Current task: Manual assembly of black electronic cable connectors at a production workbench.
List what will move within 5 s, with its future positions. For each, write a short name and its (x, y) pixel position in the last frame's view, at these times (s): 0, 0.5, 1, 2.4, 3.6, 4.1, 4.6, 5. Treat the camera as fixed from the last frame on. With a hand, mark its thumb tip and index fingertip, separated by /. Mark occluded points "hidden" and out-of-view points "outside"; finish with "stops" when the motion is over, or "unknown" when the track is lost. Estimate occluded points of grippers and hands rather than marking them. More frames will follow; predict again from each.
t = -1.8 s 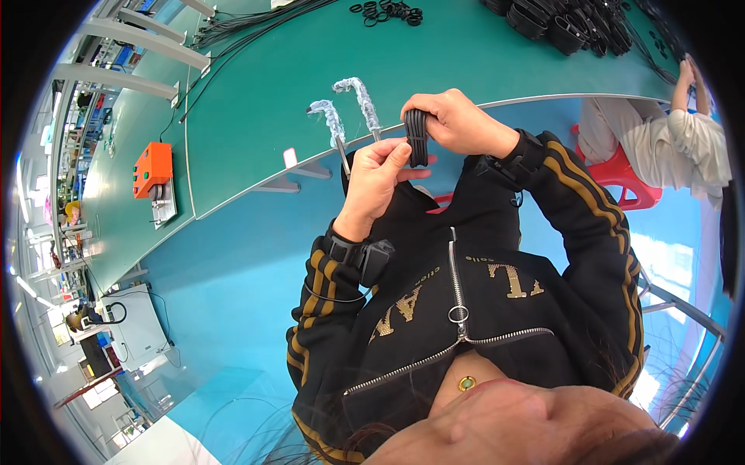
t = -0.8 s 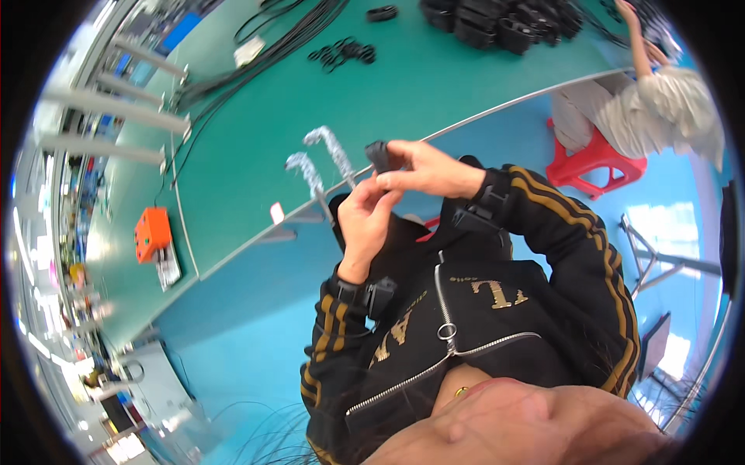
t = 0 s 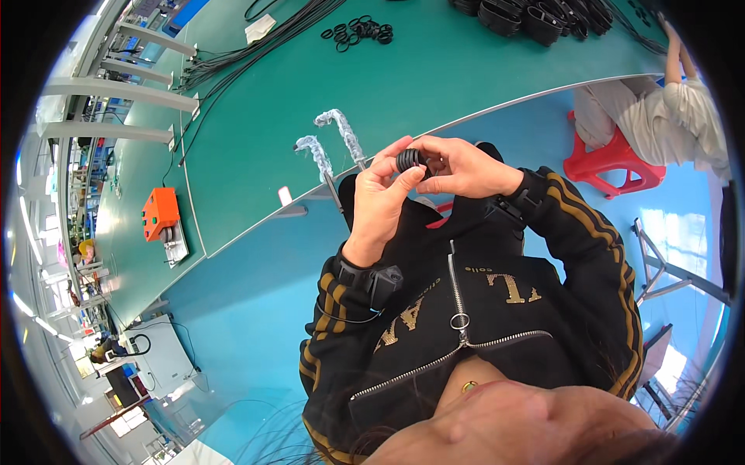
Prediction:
black cable: (411, 163) (414, 156) (559, 13) hidden hidden hidden hidden hidden
black cable: hidden hidden hidden hidden (167, 52) (427, 67) (394, 190) (394, 218)
left hand: (418, 171)/(418, 161) (415, 162)/(418, 148) (406, 162)/(415, 157) (331, 207)/(339, 199) (190, 73)/(194, 72) (334, 197)/(349, 211) (402, 216)/(423, 240) (341, 189)/(374, 173)
right hand: (421, 190)/(403, 160) (429, 176)/(422, 145) (559, 19)/(569, 8) (298, 20)/(299, 20) unknown

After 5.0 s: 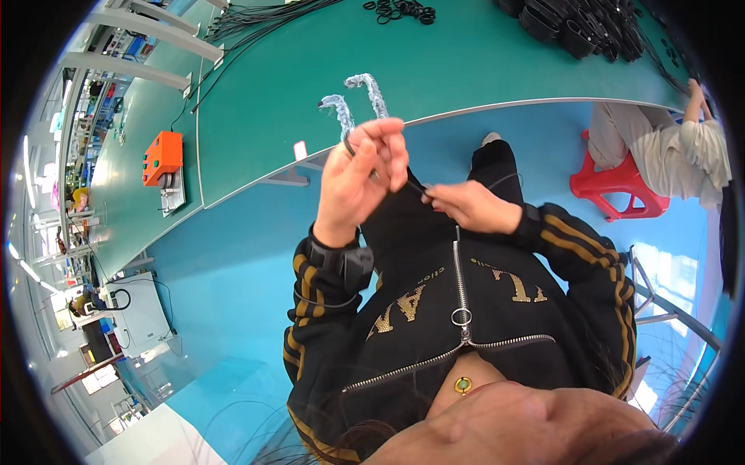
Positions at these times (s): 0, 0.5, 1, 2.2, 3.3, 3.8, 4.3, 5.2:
black cable: (412, 185) (423, 182) (421, 176) (394, 180) (393, 172) (391, 170) (405, 166) (424, 170)
left hand: (368, 141)/(403, 133) (435, 189)/(469, 190) (430, 175)/(448, 159) (394, 160)/(432, 150) (382, 144)/(406, 129) (395, 154)/(414, 133) (421, 165)/(430, 144) (442, 174)/(457, 176)
right hand: (436, 206)/(429, 199) (431, 166)/(426, 162) (451, 169)/(443, 163) (449, 207)/(442, 197) (470, 225)/(459, 210) (476, 213)/(466, 198) (456, 177)/(449, 165) (431, 148)/(404, 163)

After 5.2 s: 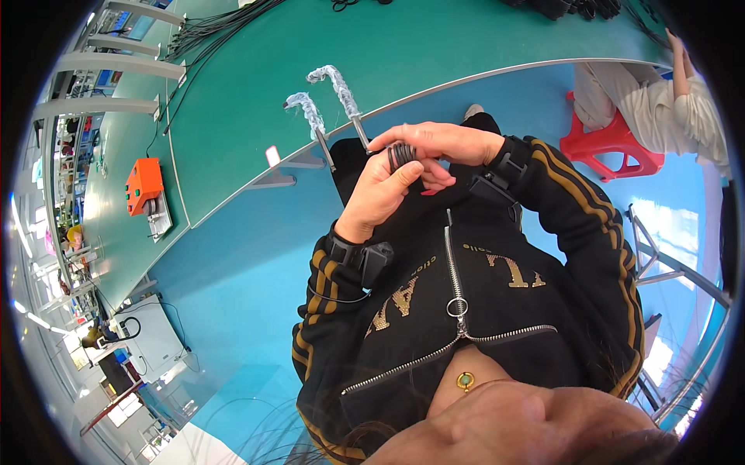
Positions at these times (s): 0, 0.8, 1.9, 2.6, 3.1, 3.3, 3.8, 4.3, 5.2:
black cable: (402, 157) (426, 130) (409, 137) (332, 124) (302, 130) (341, 102) (341, 116) (324, 131) (358, 137)
small black elastic band: hidden hidden hidden hidden (321, 59) (370, 100) (380, 122) (386, 136) (407, 133)
left hand: (421, 160)/(437, 159) (404, 147)/(404, 134) (418, 155)/(428, 156) (347, 134)/(360, 138) (326, 130)/(340, 132) (352, 114)/(363, 118) (343, 114)/(361, 121) (341, 137)/(358, 146) (364, 141)/(379, 150)
right hand: (405, 134)/(380, 153) (407, 123)/(388, 122) (390, 150)/(370, 133) (345, 12)/(346, 7) (334, 49)/(339, 48) (376, 98)/(381, 96) (397, 113)/(400, 116) (397, 138)/(399, 143) (422, 142)/(393, 128)

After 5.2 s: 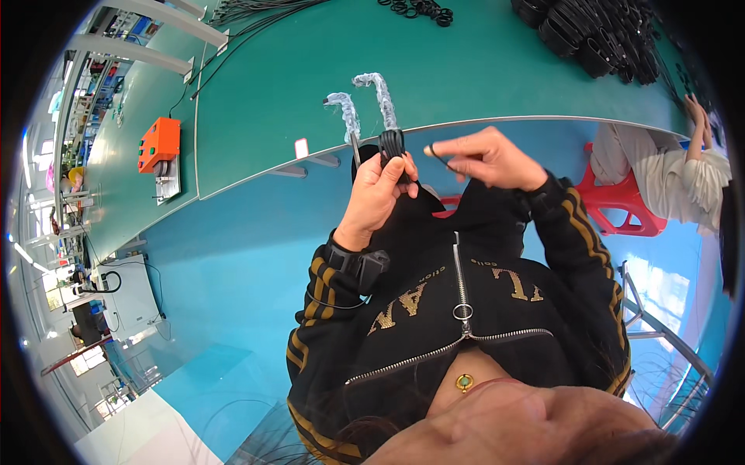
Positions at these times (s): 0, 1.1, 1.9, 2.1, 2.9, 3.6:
black cable: (393, 151) (430, 154) (432, 150) (428, 151) (427, 143) (426, 140)
left hand: (398, 156)/(410, 168) (439, 173)/(443, 178) (428, 162)/(430, 154) (436, 168)/(424, 152) (432, 159)/(416, 135) (434, 157)/(417, 134)
right hand: (451, 170)/(428, 150) (433, 143)/(417, 134) (438, 134)/(426, 127) (434, 133)/(424, 126) (431, 140)/(416, 134) (428, 139)/(419, 135)

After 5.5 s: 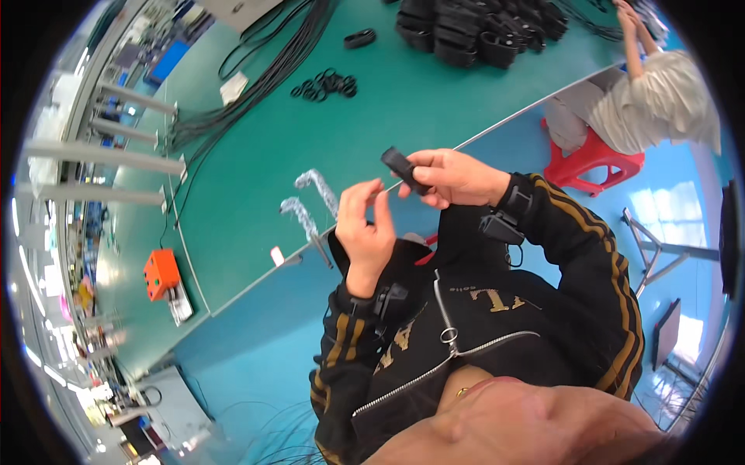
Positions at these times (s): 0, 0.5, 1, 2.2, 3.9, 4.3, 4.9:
black cable: hidden hidden hidden hidden (178, 159) (288, 192) (396, 250)
left hand: (382, 196)/(376, 181) (401, 199)/(396, 194) (383, 199)/(382, 196) (366, 227)/(366, 224) (176, 173)/(181, 177) (294, 230)/(290, 232) (394, 250)/(410, 272)
right hand: (410, 181)/(397, 182) (414, 183)/(397, 190) (410, 177)/(398, 176) (333, 58)/(336, 55) unknown

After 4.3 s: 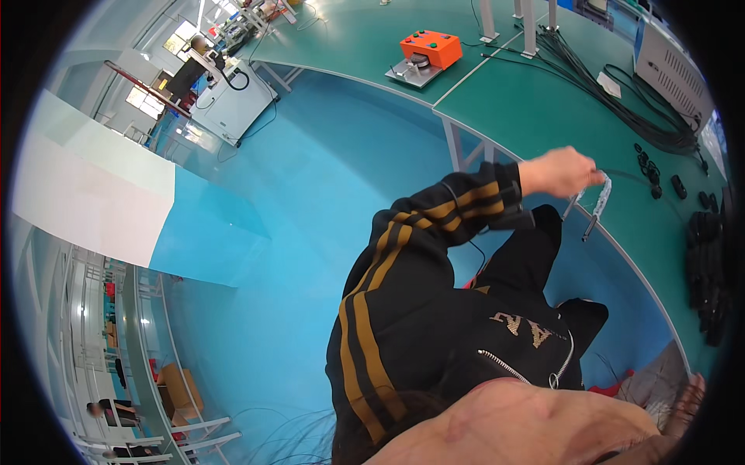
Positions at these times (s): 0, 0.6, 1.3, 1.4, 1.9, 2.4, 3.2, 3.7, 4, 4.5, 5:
black cable: (623, 174) (600, 273) (592, 249) (594, 254) (594, 275) (599, 255) (598, 236) (591, 270) (598, 243) (589, 267) (600, 256)
left hand: (597, 183)/(586, 179) (606, 272)/(590, 292) (612, 193)/(622, 208) (612, 228)/(616, 236) (616, 263)/(616, 293) (609, 249)/(616, 256) (610, 230)/(620, 229) (605, 275)/(612, 290) (610, 237)/(621, 236) (600, 270)/(608, 287) (607, 251)/(617, 249)
right hand: (696, 355)/(702, 343) (638, 260)/(634, 259) (584, 296)/(586, 292) (603, 291)/(606, 289) (610, 259)/(607, 259) (606, 294)/(606, 289) (587, 313)/(591, 311) (606, 276)/(606, 266) (585, 318)/(586, 307) (599, 290)/(597, 283) (601, 317)/(603, 304)

